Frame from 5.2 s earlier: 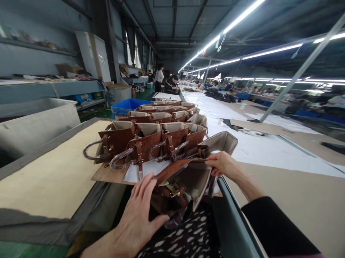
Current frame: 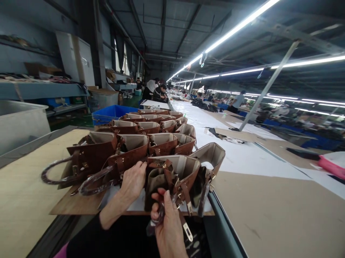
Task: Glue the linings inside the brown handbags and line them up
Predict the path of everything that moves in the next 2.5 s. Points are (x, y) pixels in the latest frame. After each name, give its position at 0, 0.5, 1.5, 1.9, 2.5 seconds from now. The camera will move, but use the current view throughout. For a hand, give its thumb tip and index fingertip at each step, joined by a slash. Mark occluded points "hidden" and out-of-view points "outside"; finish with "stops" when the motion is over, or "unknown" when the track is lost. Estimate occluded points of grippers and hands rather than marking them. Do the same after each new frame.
brown handbag with beige lining: (171, 183) (175, 176) (179, 177) stops
left hand: (141, 170)/(146, 171) (152, 163)/(154, 164) (152, 167)/(157, 161) (151, 168)/(157, 163) (153, 164)/(157, 161)
right hand: (168, 191)/(160, 192) (174, 188)/(163, 194) (185, 211)/(182, 210) (187, 205)/(186, 203) (203, 202)/(201, 208)

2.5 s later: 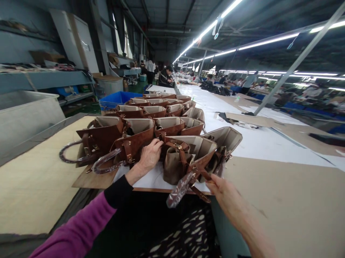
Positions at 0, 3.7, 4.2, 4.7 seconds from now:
left hand: (160, 147)/(164, 143) (267, 227)/(277, 230) (268, 229)/(280, 232) (265, 226)/(283, 232)

